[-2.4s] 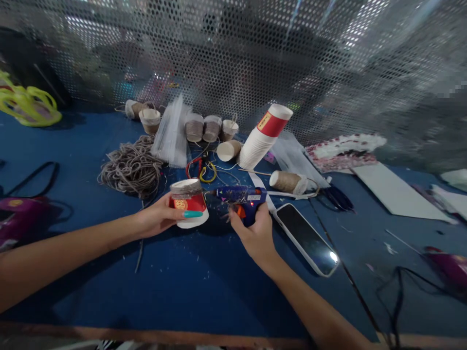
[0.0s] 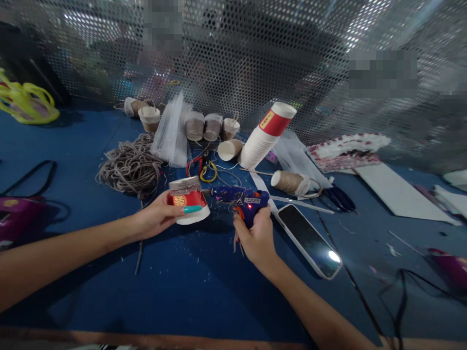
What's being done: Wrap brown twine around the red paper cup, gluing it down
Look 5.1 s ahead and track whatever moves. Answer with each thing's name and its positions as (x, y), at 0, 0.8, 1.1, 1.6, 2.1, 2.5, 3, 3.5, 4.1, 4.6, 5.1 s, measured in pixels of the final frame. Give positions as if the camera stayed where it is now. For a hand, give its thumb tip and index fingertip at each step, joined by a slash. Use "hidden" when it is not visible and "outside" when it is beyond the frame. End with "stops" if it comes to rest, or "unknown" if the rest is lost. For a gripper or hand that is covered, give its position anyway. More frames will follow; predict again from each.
red paper cup partly wrapped in twine: (188, 200) (180, 191) (171, 182) (169, 172) (172, 173) (173, 174) (186, 183) (194, 197) (197, 196) (202, 181) (200, 178)
blue hot glue gun: (244, 200) (258, 187) (247, 197) (252, 204) stops
strand of brown twine: (139, 256) (139, 256) (139, 256) (139, 256) (190, 169) (197, 161) (352, 97) (251, 159) (242, 165) (233, 170) (218, 167)
left hand: (193, 210)/(196, 192) (181, 196)/(173, 176) (162, 181)/(162, 170) (158, 169)/(164, 169) (161, 171)/(168, 168) (161, 171)/(170, 169) (180, 184)/(179, 175) (193, 207)/(197, 178) (194, 203)/(202, 171) (201, 192)/(207, 162) (190, 170)/(205, 160)
right hand: (234, 212)/(251, 210) (254, 197)/(261, 200) (243, 201)/(258, 200) (211, 191)/(200, 179) (198, 181)/(192, 177) (202, 160)/(207, 160) (341, 77)/(325, 90) (253, 137)/(262, 142) (241, 139)/(247, 141) (221, 154)/(227, 143) (215, 156)/(220, 149)

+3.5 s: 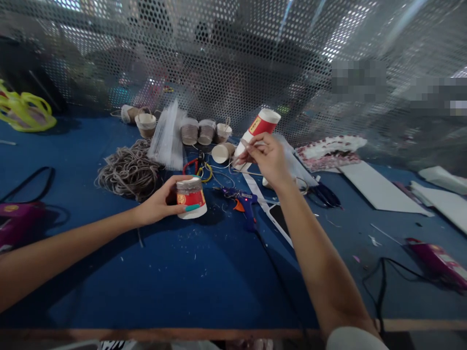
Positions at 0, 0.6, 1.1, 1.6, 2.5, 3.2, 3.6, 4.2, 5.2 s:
red paper cup partly wrapped in twine: (190, 197) (193, 196) (197, 182) stops
strand of brown twine: (235, 158) (229, 163) (219, 166) (209, 166) (203, 165) (203, 166) (203, 167) (201, 166) (200, 169)
left hand: (189, 206)/(192, 179) (191, 203)/(197, 172) (197, 192)/(202, 164) (186, 172)/(200, 163) (193, 176)/(201, 164) (194, 177)/(201, 164) (191, 176)/(200, 164) stops
right hand: (242, 140)/(251, 145) (232, 142)/(238, 144) (214, 156)/(219, 146) (209, 158)/(213, 152) (203, 165)/(205, 159) (204, 168)/(205, 160) (204, 169)/(206, 161) (205, 171)/(201, 162) (202, 173)/(197, 165)

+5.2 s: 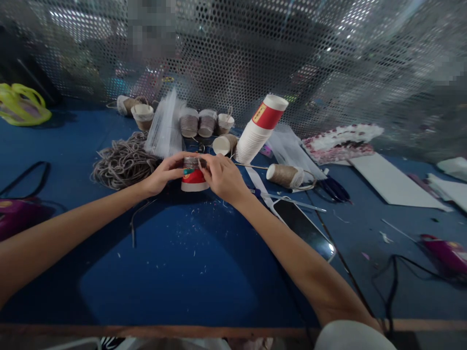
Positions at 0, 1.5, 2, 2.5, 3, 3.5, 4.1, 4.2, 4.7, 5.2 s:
red paper cup partly wrapped in twine: (193, 175) (195, 175) (194, 173) (192, 167) (180, 163) (170, 155) (166, 152) (165, 152) (177, 165) (175, 171)
blue hot glue gun: (251, 216) (251, 216) (251, 216) (251, 216) (251, 216) (251, 216) (243, 191) (244, 193) (296, 154) (230, 161)
strand of brown twine: (199, 162) (204, 163) (131, 227) stops
left hand: (188, 172)/(199, 157) (188, 169)/(199, 156) (191, 167)/(194, 153) (179, 157)/(190, 145) (185, 175)/(168, 141) (178, 164)/(161, 149) (177, 163)/(161, 147) (177, 162)/(161, 147) (185, 183)/(172, 152) (179, 191)/(169, 153)
right hand: (202, 167)/(196, 158) (208, 173)/(200, 157) (209, 179)/(205, 149) (201, 175)/(200, 144) (191, 177)/(192, 143) (226, 182)/(242, 179) (237, 198)/(252, 201) (240, 198)/(250, 209) (268, 162)/(270, 182) (220, 167)/(222, 174)

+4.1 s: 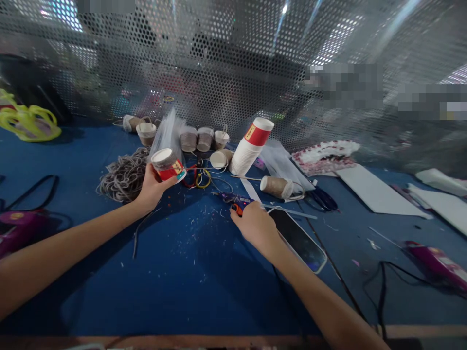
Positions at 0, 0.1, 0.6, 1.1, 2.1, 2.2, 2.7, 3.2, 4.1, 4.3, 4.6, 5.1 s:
red paper cup partly wrapped in twine: (168, 166) (167, 166) (178, 178) (176, 184) (190, 191) (191, 192) (189, 190) stops
blue hot glue gun: (237, 202) (238, 203) (269, 174) (224, 176) (251, 179) (243, 184) (232, 191) (232, 192) (233, 192) (234, 191) stops
left hand: (178, 176)/(163, 162) (177, 175)/(162, 162) (185, 195)/(173, 167) (180, 203)/(171, 167) (190, 204)/(190, 180) stops
right hand: (233, 208)/(247, 212) (236, 209)/(246, 219) (258, 176)/(260, 193) (217, 180)/(219, 186) (235, 188)/(247, 187) (230, 194)/(242, 191) (221, 204)/(233, 197) (223, 204)/(229, 193) (227, 204)/(231, 191) (228, 204)/(232, 193) (229, 203)/(234, 194) (231, 202)/(237, 198)

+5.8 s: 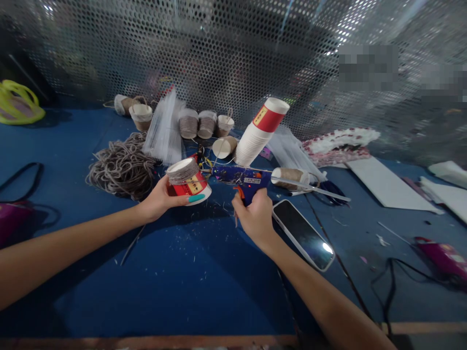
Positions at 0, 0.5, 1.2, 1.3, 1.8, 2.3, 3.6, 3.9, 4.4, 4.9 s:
blue hot glue gun: (245, 179) (251, 174) (247, 183) (247, 183) (257, 191) stops
left hand: (193, 198)/(188, 174) (193, 199)/(188, 173) (190, 190)/(185, 169) (190, 191)/(187, 169) (188, 189)/(192, 173) (183, 186)/(193, 172) (172, 169)/(192, 171) (175, 168)/(191, 171) (171, 162)/(189, 169) (172, 162)/(187, 169)
right hand: (237, 194)/(243, 186) (234, 183)/(247, 185) (245, 187)/(259, 187) (243, 188)/(259, 186) (208, 189)/(216, 151) (193, 187)/(196, 161) (208, 200)/(205, 196) (210, 204)/(214, 207) (214, 204)/(219, 208) (215, 202)/(209, 199)

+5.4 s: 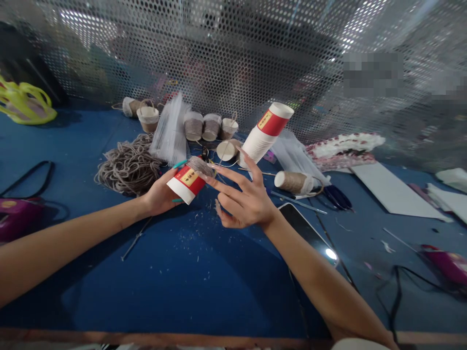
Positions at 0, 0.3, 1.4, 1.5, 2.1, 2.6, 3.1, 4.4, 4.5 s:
red paper cup partly wrapped in twine: (188, 181) (185, 175) (186, 169) (184, 168) (163, 164) (184, 171) (191, 178) (199, 188) (199, 188)
blue hot glue gun: (262, 194) (262, 194) (262, 194) (262, 194) (252, 187) (252, 186) (260, 178) (247, 187) (247, 187)
strand of brown twine: (136, 239) (136, 239) (136, 239) (136, 239) (136, 239) (185, 206) (186, 201) (193, 210) (193, 210)
left hand: (176, 163)/(193, 171) (174, 158)/(190, 172) (189, 185)/(190, 167) (190, 184)/(188, 166) (190, 174)/(176, 148) (192, 190)/(187, 167) (188, 193)/(199, 177) (202, 206)/(208, 190) (202, 206)/(209, 190)
right hand: (215, 206)/(217, 209) (221, 205)/(224, 209) (212, 188)/(213, 179) (216, 189)/(212, 186) (243, 184)/(269, 190) (247, 193)/(255, 206) (245, 188)/(260, 192) (238, 200)/(253, 203) (238, 200)/(253, 203)

